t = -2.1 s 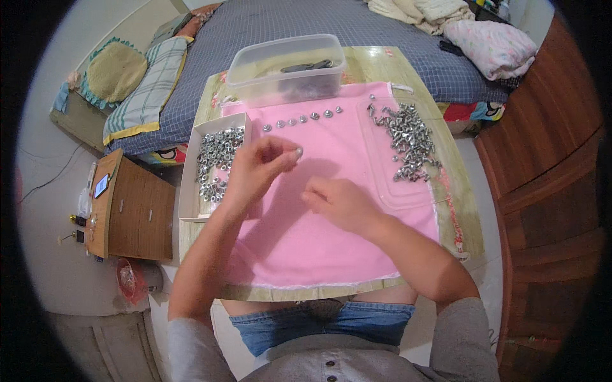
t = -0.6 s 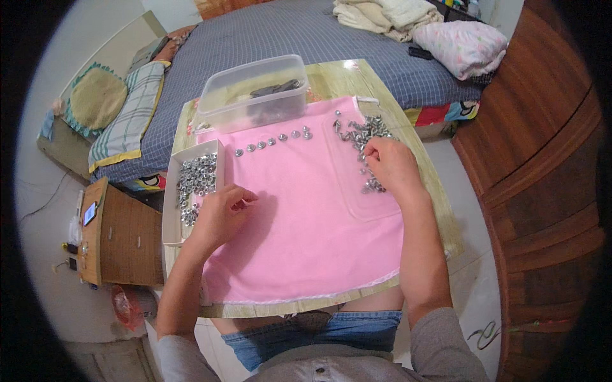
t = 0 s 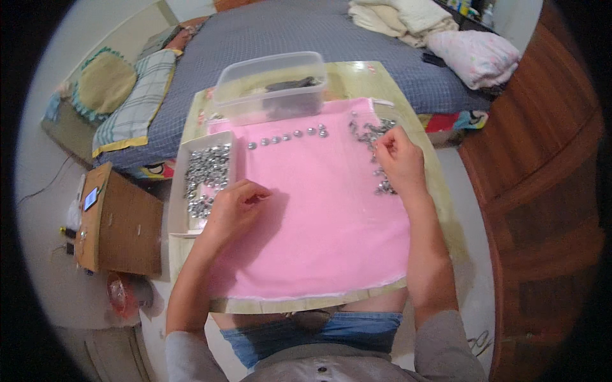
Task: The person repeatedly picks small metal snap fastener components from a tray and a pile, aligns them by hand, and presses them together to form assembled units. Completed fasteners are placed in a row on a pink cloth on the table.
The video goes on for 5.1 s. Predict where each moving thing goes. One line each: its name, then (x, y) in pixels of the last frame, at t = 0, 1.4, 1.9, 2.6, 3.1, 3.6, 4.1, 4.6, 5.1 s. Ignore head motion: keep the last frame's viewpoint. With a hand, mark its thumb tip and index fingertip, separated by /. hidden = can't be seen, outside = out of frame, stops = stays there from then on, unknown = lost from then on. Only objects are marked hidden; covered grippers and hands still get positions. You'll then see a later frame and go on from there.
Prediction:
silver flange nut: hidden hidden hidden hidden hidden hidden (279, 204) (293, 210) (295, 211)
left hand: (264, 203)/(266, 195) (219, 197)/(218, 189) (265, 204)/(266, 199) (293, 209)/(295, 199) (217, 185)/(217, 176) (217, 185)/(216, 182) (276, 209)/(276, 200) (288, 215)/(291, 206) (291, 216)/(294, 207)
right hand: (382, 147)/(385, 146) (320, 199)/(329, 194) (312, 208)/(313, 201) (303, 206)/(305, 200) (303, 204)/(307, 201) (303, 205)/(307, 202) (304, 205)/(306, 201) (301, 213)/(301, 206) (301, 210)/(302, 207)

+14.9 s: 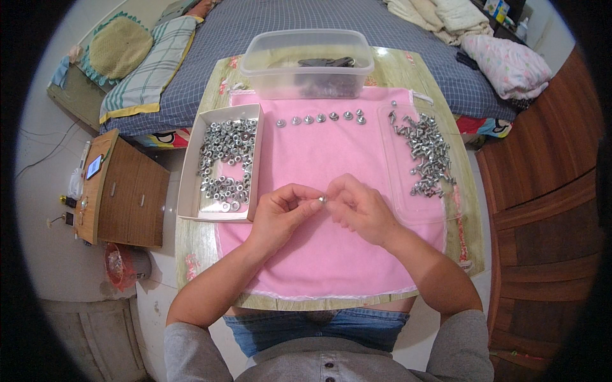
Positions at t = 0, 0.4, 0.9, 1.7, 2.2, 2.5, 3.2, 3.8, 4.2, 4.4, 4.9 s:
small silver screw stud: (325, 199) (324, 200) (325, 199) (324, 200) (325, 199) (324, 199) (324, 197) (325, 198) (327, 169) (330, 139) (341, 132)
silver flange nut: (320, 200) (321, 200) (321, 199) (321, 200) (321, 199) (322, 199) (321, 197) (321, 199) (326, 169) (329, 139) (341, 132)
right hand: (332, 201)/(334, 200) (331, 202)/(335, 200) (331, 204)/(334, 199) (330, 203)/(334, 198) (330, 202)/(335, 199) (331, 201)/(334, 199) (330, 201)/(334, 199) (331, 197)/(333, 201) (344, 212)/(346, 205) (377, 207)/(378, 201) (430, 203)/(430, 202)

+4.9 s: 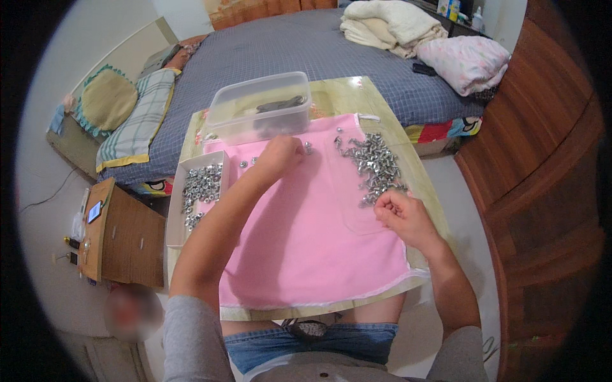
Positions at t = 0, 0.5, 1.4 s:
left hand: (301, 156)/(299, 154) (269, 180)/(269, 173) (256, 203)/(253, 197)
right hand: (379, 211)/(381, 210) (378, 196)/(379, 191) (373, 209)/(371, 203)

